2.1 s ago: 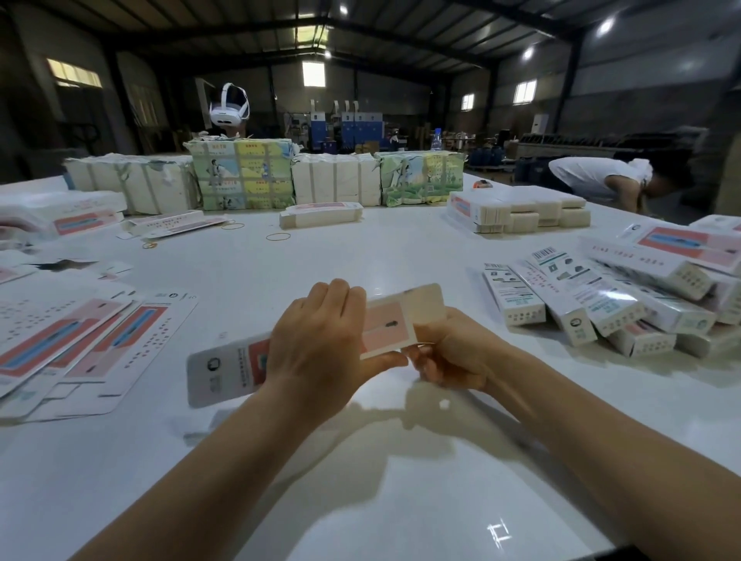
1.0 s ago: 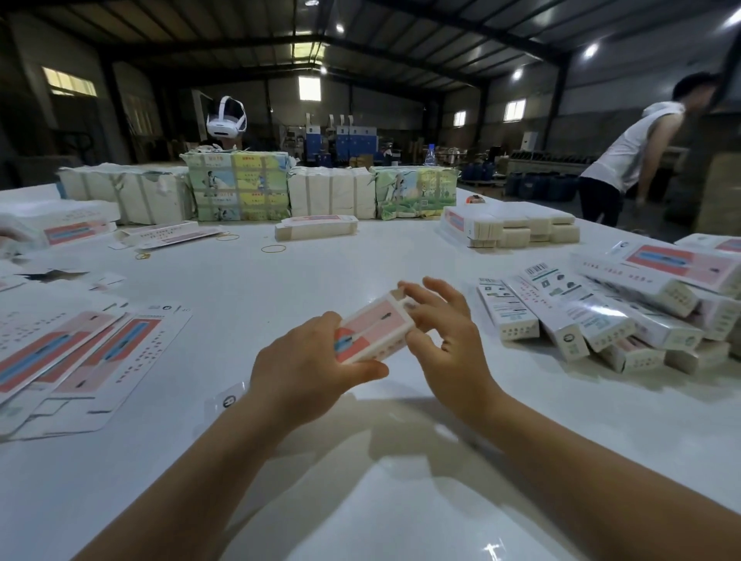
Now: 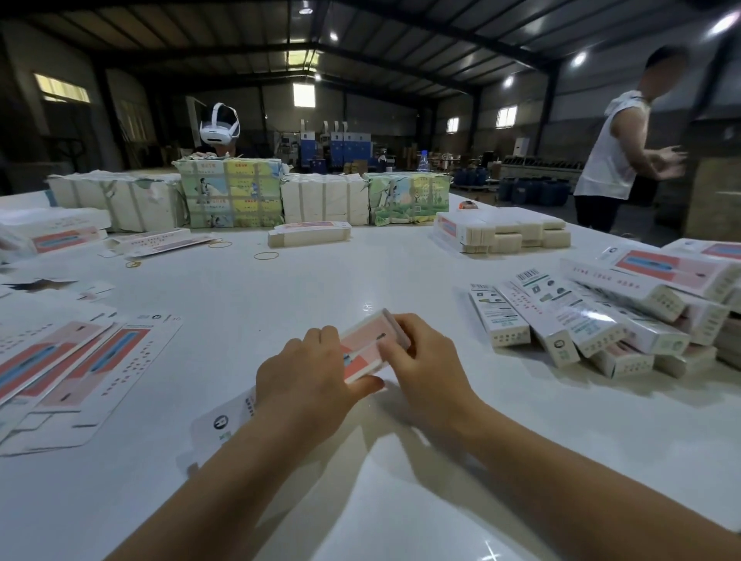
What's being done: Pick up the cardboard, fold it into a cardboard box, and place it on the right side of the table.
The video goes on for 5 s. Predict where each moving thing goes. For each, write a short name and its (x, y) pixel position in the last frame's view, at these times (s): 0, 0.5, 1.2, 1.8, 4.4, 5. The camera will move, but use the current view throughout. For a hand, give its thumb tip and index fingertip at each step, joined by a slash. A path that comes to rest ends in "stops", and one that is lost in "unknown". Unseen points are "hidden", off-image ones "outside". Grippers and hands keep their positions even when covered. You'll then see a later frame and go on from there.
white and pink cardboard box: (307, 379) (292, 378) (298, 376) (280, 375) hidden (670, 277)
white and pink cardboard box: (25, 363) (25, 363) (25, 363) (25, 363) hidden (357, 358)
left hand: (385, 365)/(338, 346) (372, 365)/(329, 328) (377, 363)/(334, 321) (360, 365)/(321, 328) unknown
right hand: (385, 336)/(377, 326) (386, 326)/(378, 318) (399, 319)/(383, 309) (386, 337)/(375, 300) unknown

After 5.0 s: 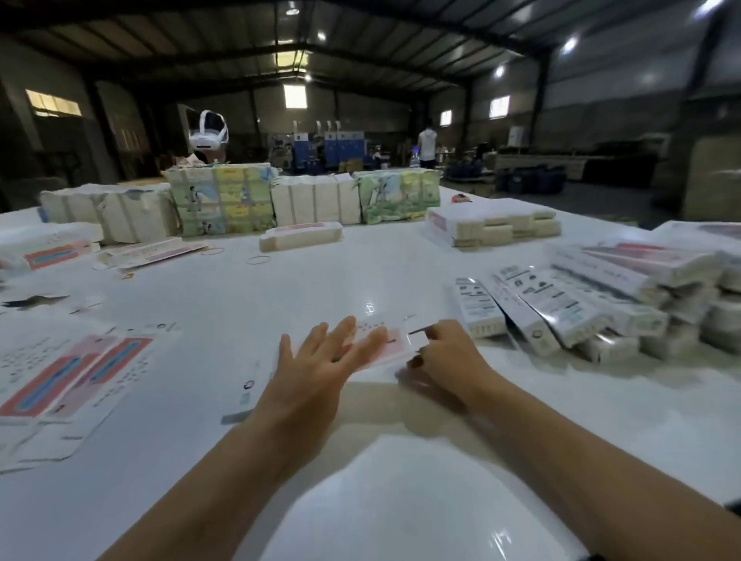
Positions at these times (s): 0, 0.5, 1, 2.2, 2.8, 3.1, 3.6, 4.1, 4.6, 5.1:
white and pink cardboard box: (336, 361) (350, 349) (318, 381) (301, 348) (299, 371) (298, 375) (300, 373) (299, 389) (285, 392) (287, 387)
left hand: (321, 373)/(378, 317) (367, 366)/(379, 308) (393, 403)/(355, 318) (355, 347)/(325, 308) (372, 387)/(354, 329) (378, 366)/(348, 321) (376, 354)/(336, 306) (389, 369)/(348, 304) (375, 365)/(335, 301) (375, 372)/(337, 303)
right hand: (408, 348)/(393, 351) (418, 298)/(384, 308) (391, 364)/(369, 345) (393, 331)/(381, 308) (394, 350)/(371, 342) (390, 347)/(392, 290) (366, 339)/(406, 270) (391, 337)/(383, 329) (393, 322)/(365, 329) (390, 322)/(380, 320)

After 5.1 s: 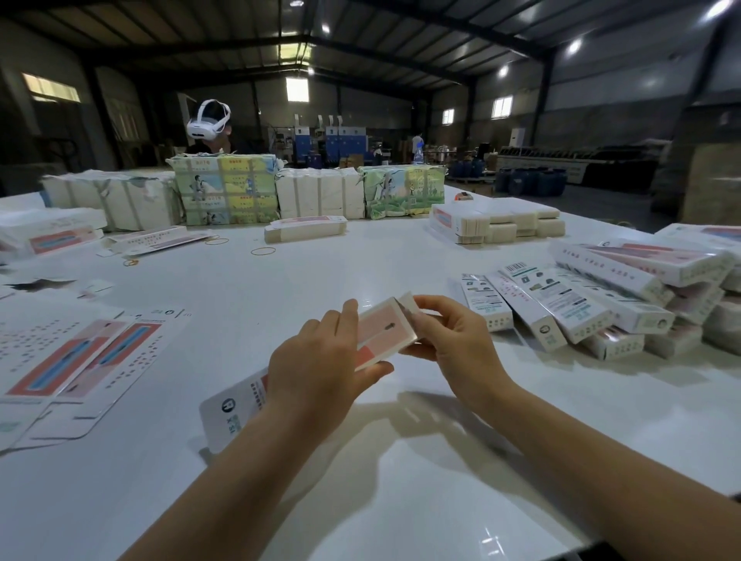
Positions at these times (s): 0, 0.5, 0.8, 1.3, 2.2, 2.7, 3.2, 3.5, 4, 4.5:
white and pink cardboard box: (310, 368) (308, 374) (305, 374) (308, 377) (443, 228) (704, 237) (663, 249) stops
white and pink cardboard box: (51, 364) (51, 364) (51, 364) (51, 364) (51, 364) (51, 364) (51, 364) (51, 364) (35, 377) (161, 295)
left hand: (392, 358)/(353, 289) (381, 378)/(342, 313) (382, 378)/(339, 317) (379, 387)/(337, 329) (361, 365)/(362, 347) (374, 366)/(378, 370) (367, 360)/(369, 360) (363, 360)/(363, 358) (83, 378)/(47, 371) (167, 312)/(194, 271)
right hand: (407, 308)/(397, 306) (404, 320)/(390, 311) (410, 331)/(398, 326) (398, 323)/(393, 313) (467, 252)/(464, 223) (669, 235)/(683, 210) (383, 349)/(374, 348) (383, 348)/(370, 346) (400, 374)/(382, 365) (377, 355)/(364, 349)

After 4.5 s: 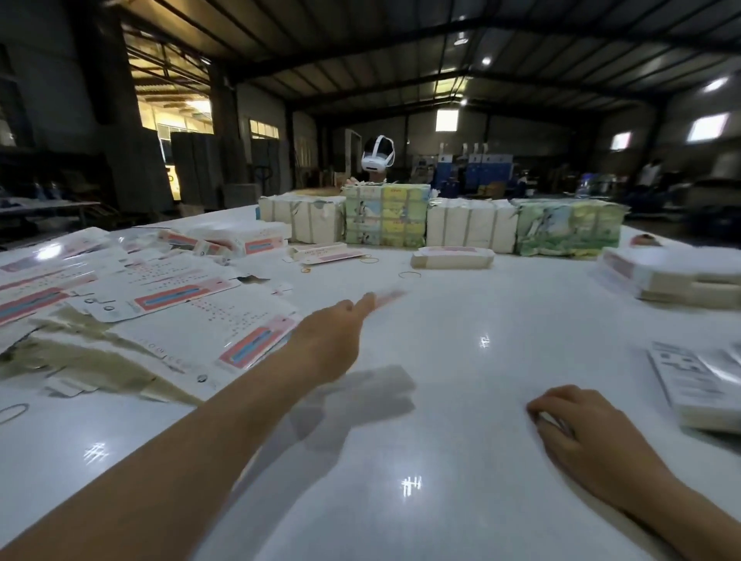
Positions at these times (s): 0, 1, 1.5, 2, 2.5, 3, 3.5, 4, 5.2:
white and pink cardboard box: (353, 312) (546, 395) (525, 409) (524, 379) (522, 399) (510, 405) (499, 419) (489, 416) (479, 422)
left hand: (348, 325)/(372, 293) (590, 436)/(552, 332) (572, 457)/(527, 366) (552, 394)/(508, 348) (571, 421)/(546, 375) (570, 426)/(525, 379) (575, 429)/(527, 382) (570, 425)/(530, 357) (539, 457)/(500, 384)
right hand: (537, 417)/(520, 406) (623, 375)/(573, 368) (585, 429)/(561, 409) (648, 371)/(657, 348) (610, 399)/(558, 385) (584, 391)/(586, 340) (579, 394)/(565, 371) (577, 387)/(569, 368) (600, 393)/(570, 381)

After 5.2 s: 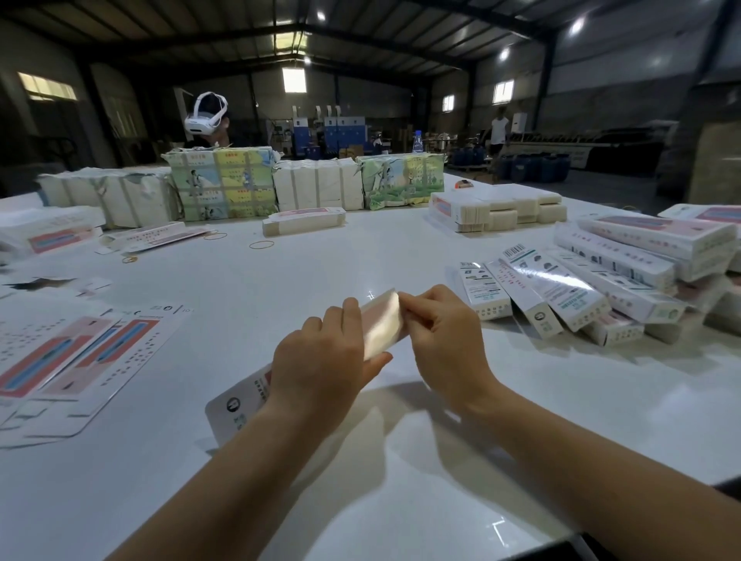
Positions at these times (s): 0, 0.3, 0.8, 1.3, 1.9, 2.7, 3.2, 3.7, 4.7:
white and pink cardboard box: (310, 364) (305, 357) (377, 275) outside outside hidden hidden hidden hidden
white and pink cardboard box: (32, 362) (32, 362) (32, 362) (32, 362) (32, 362) (27, 373) (107, 268) (339, 319) (345, 341)
left hand: (376, 378)/(336, 325) (383, 350)/(357, 297) (358, 354)/(347, 328) (355, 368)/(361, 355) (367, 346)/(372, 343) (82, 371)/(52, 355) (129, 291)/(145, 242) (352, 352)/(396, 304) (394, 374)/(362, 316)
right hand: (411, 308)/(389, 305) (375, 355)/(366, 272) (394, 303)/(394, 263) outside (396, 317)/(384, 311) (398, 351)/(390, 353) (383, 342)/(372, 338) (419, 320)/(392, 314) (406, 345)/(394, 327)

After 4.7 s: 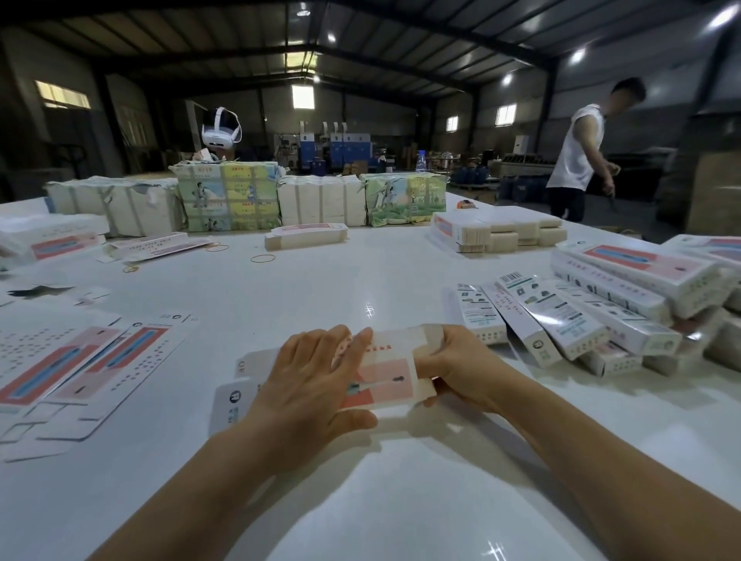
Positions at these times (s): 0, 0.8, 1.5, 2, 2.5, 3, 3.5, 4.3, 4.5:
white and pink cardboard box: (330, 376) (304, 364) (298, 375) (295, 383) (303, 375) (289, 392) (293, 384) (297, 392) (293, 390)
left hand: (383, 404)/(354, 341) (362, 359)/(333, 313) (369, 378)/(346, 338) (365, 389)/(341, 330) (371, 377)/(349, 326) (379, 382)/(344, 315) (370, 395)/(331, 335) (368, 397)/(328, 341) (367, 391)/(324, 343)
right hand: (396, 374)/(385, 354) (424, 318)/(418, 306) (388, 345)/(397, 293) (389, 352)/(389, 298) (390, 333)/(385, 327) (385, 335)/(364, 349) (391, 343)/(376, 331) (386, 365)/(380, 365) (374, 370)/(374, 359)

